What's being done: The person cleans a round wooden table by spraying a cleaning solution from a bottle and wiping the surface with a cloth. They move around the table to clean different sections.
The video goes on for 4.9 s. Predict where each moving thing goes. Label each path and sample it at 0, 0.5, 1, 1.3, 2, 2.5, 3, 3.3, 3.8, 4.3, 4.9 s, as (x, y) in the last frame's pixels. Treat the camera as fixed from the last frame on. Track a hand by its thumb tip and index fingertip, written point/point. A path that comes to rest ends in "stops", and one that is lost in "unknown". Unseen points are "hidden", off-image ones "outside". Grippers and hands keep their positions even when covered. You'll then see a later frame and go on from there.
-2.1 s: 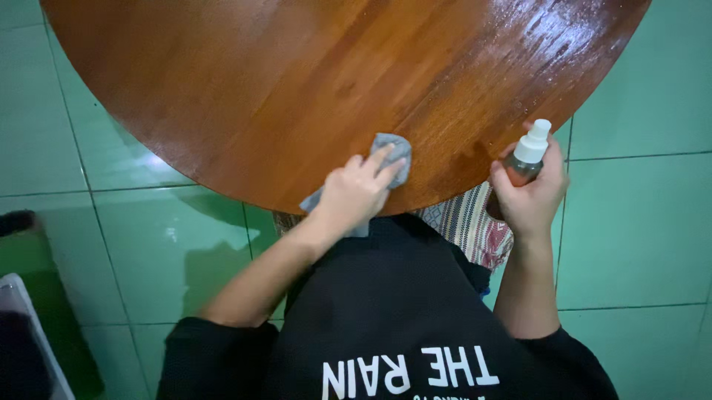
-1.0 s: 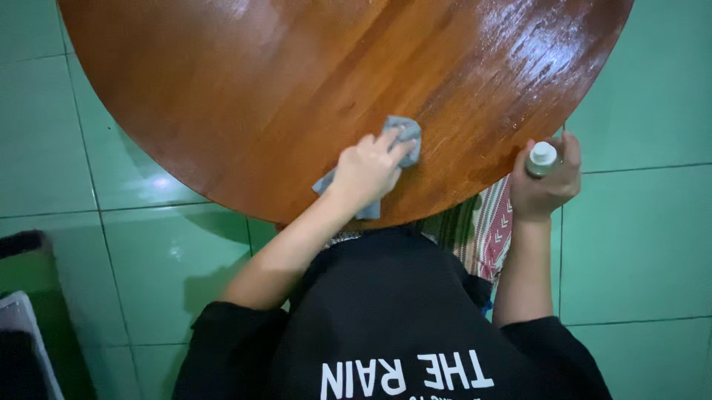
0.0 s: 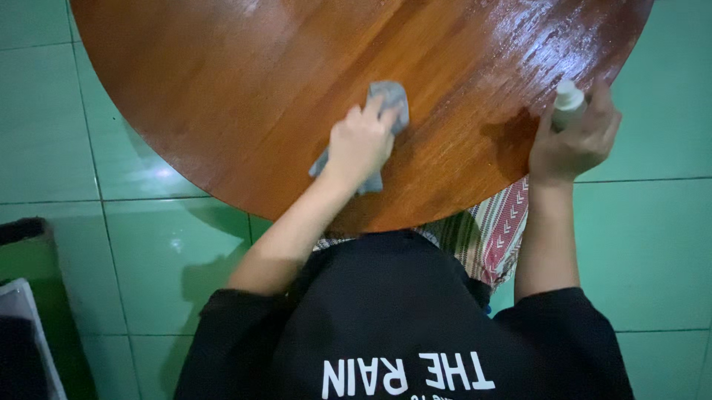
gray cleaning cloth: (373, 130) (364, 109) (359, 109) (331, 124) (341, 126) (344, 139) (344, 165) (375, 140) (377, 167) (394, 122) (358, 158)
small clear spray bottle with white nozzle: (567, 111) (553, 161) (552, 169) (549, 169) (540, 171) (542, 171) (543, 159) (545, 160) (531, 161) (524, 166) (438, 149)
left hand: (387, 131)/(400, 111) (377, 114)/(390, 91) (371, 113)/(384, 86) (351, 124)/(360, 99) (348, 121)/(358, 97) (354, 132)/(366, 114) (358, 160)/(371, 136) (381, 142)/(389, 123) (383, 161)/(391, 148) (397, 117)/(404, 106) (354, 126)/(366, 119)
right hand: (558, 107)/(596, 84) (540, 141)/(584, 132) (532, 152)/(577, 137) (532, 152)/(574, 139) (523, 153)/(562, 141) (524, 154)/(564, 140) (519, 160)/(590, 137) (517, 158)/(583, 133) (506, 157)/(558, 131) (502, 163)/(545, 137) (418, 153)/(443, 109)

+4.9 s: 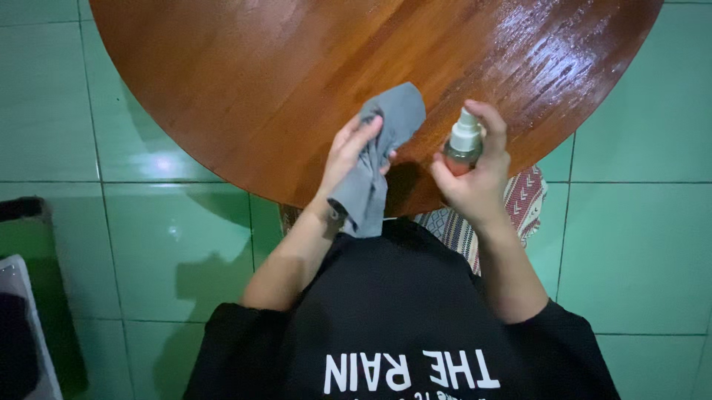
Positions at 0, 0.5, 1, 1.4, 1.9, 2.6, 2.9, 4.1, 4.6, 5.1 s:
gray cleaning cloth: (376, 153) (356, 153) (315, 148) (304, 158) (315, 181) (353, 192) (304, 177) (321, 77) (322, 51) (343, 45)
small clear spray bottle with white nozzle: (462, 149) (455, 153) (497, 185) (491, 179) (489, 179) (479, 179) (481, 173) (492, 184) (467, 178) (468, 170)
left hand: (374, 121)/(387, 113) (360, 125)/(362, 112) (338, 157)/(341, 142) (328, 164)/(334, 143) (337, 180)/(340, 161) (361, 187)/(368, 170) (325, 180)/(332, 156) (340, 68)/(342, 35) (339, 39)/(341, 6) (358, 40)/(363, 33)
right hand: (440, 152)/(471, 108) (438, 162)/(456, 113) (476, 189)/(504, 147) (470, 186)/(496, 146) (469, 183)/(494, 143) (459, 181)/(482, 143) (460, 176)/(487, 137) (464, 182)/(510, 145) (445, 176)/(485, 143) (446, 164)/(484, 130)

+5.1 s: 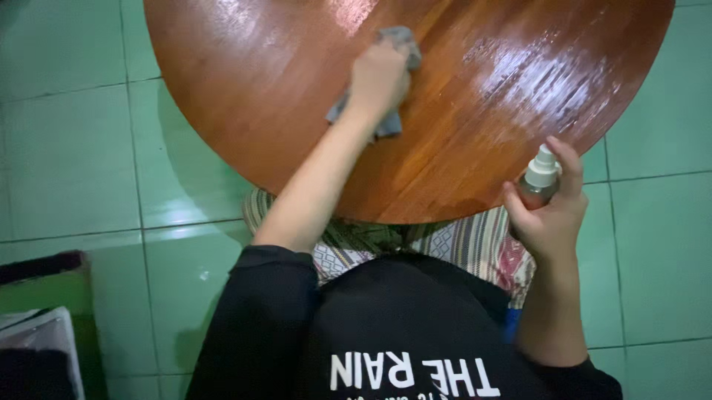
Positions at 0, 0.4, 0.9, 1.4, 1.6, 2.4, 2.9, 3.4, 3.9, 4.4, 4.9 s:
gray cleaning cloth: (384, 78) (372, 116) (352, 159) (358, 161) (389, 191) (344, 179) (378, 196) (339, 178) (328, 189) (324, 156) (333, 157)
small clear spray bottle with white nozzle: (536, 184) (554, 171) (555, 164) (547, 167) (539, 169) (537, 167) (533, 168) (455, 154) (404, 156) (454, 173) (461, 173)
left hand: (399, 72)/(403, 65) (389, 116)/(401, 95) (374, 161)/(387, 138) (375, 167)/(388, 144) (401, 194)/(416, 171) (363, 184)/(372, 161) (392, 206)/(405, 182) (332, 153)/(339, 143) (332, 172)/(331, 151) (336, 160)/(342, 133) (343, 152)/(350, 128)
right hand: (509, 181)/(552, 144) (524, 171)/(567, 129) (523, 166)/(568, 127) (514, 168)/(557, 129) (509, 169)/(548, 132) (506, 171)/(548, 134) (502, 170)/(542, 131) (433, 161)/(448, 116) (394, 171)/(394, 122) (434, 172)/(449, 131) (439, 171)/(462, 133)

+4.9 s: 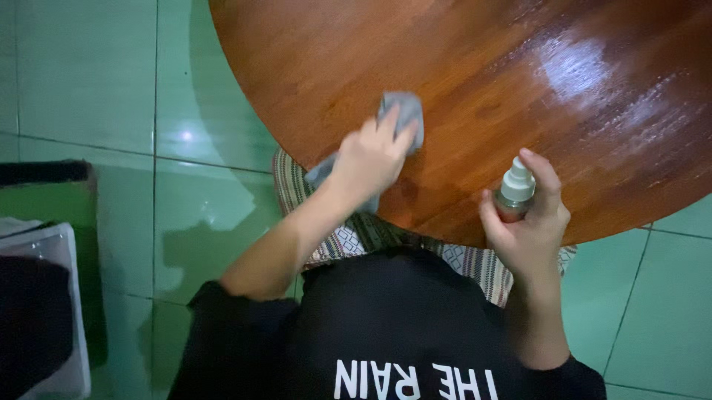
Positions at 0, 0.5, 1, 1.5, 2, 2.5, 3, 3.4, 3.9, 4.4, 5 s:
gray cleaning cloth: (378, 147) (396, 157) (371, 157) (351, 182) (335, 147) (325, 162) (323, 181) (297, 174) (286, 152) (326, 213) (300, 188)
small clear spray bottle with white nozzle: (513, 197) (522, 194) (515, 195) (522, 191) (519, 187) (509, 189) (500, 192) (498, 194) (491, 195) (483, 196) (492, 196)
left hand: (389, 144)/(404, 123) (411, 150)/(428, 133) (391, 155)/(407, 133) (375, 179)/(394, 162) (356, 147)/(369, 118) (348, 159)/(359, 129) (344, 181)/(351, 149) (311, 175)/(314, 144) (302, 162)/(305, 129) (337, 210)/(352, 188) (319, 198)/(331, 176)
right hand: (488, 188)/(528, 157) (496, 187)/(537, 156) (487, 190)/(528, 151) (493, 184)/(534, 146) (491, 183)/(529, 148) (482, 185)/(518, 150) (475, 189)/(507, 154) (470, 190)/(501, 157) (467, 192)/(499, 158) (459, 194)/(487, 159) (467, 193)/(497, 160)

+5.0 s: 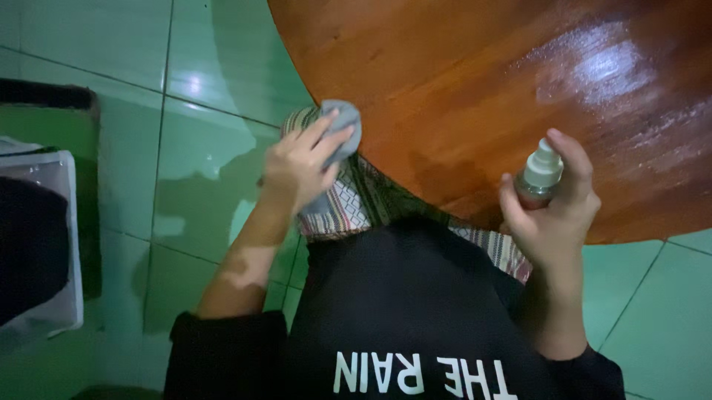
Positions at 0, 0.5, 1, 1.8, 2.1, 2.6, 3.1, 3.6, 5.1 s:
gray cleaning cloth: (322, 150) (331, 138) (336, 133) (401, 158) (397, 157) (462, 99) (511, 216) (610, 207) (611, 238)
small clear spray bottle with white nozzle: (537, 180) (591, 194) (606, 201) (505, 184) (527, 174) (463, 143) (479, 159) (458, 131) (418, 138)
left hand: (341, 163)/(357, 140) (350, 150)/(364, 128) (358, 143)/(372, 119) (409, 164)/(426, 146) (413, 166)/(426, 131) (467, 195)/(472, 114) (477, 205)/(507, 138) (467, 166)/(475, 115) (439, 164)/(436, 99)
right hand: (507, 174)/(553, 140) (556, 182)/(620, 160) (572, 186)/(639, 162) (478, 181)/(515, 141) (494, 174)/(573, 127) (519, 139)/(526, 88) (515, 190)/(515, 155) (595, 201)/(628, 168) (602, 234)/(613, 194)

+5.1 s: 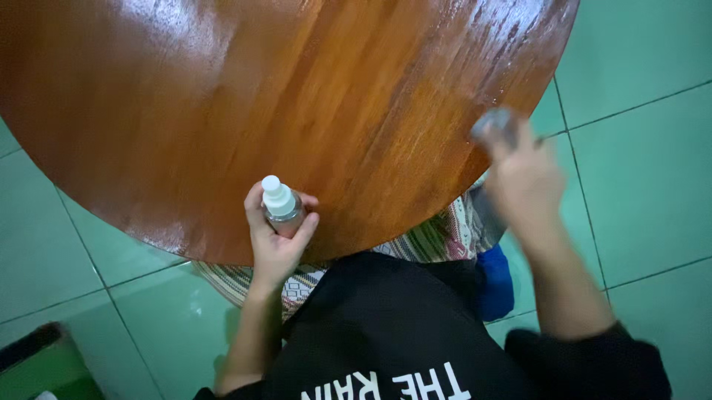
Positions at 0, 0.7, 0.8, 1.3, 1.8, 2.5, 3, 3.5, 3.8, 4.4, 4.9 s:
gray cleaning cloth: (497, 167) (462, 193) (487, 185) (484, 140) (455, 88) (389, 132) (395, 74) (408, 83) (407, 109) (412, 129) (389, 160)
small clear spray bottle with white nozzle: (284, 211) (281, 201) (276, 209) (265, 210) (252, 209) (247, 211) (278, 208) (298, 206) (297, 211) (306, 206) (319, 181)
left hand: (319, 214)/(273, 176) (309, 208)/(265, 160) (307, 209)/(263, 165) (289, 212)/(254, 176) (276, 211)/(237, 176) (272, 210)/(233, 175) (300, 206)/(249, 170) (300, 197)/(250, 165) (305, 200)/(252, 167) (320, 195)/(263, 166) (335, 170)/(303, 141)
right hand: (490, 167)/(471, 134) (465, 189)/(448, 157) (489, 176)/(472, 145) (471, 149)/(455, 117) (440, 90)/(420, 56) (380, 131)/(361, 102) (370, 74)/(358, 51) (396, 92)/(372, 62) (393, 123)/(367, 101) (398, 82)/(379, 64) (369, 121)/(350, 112)

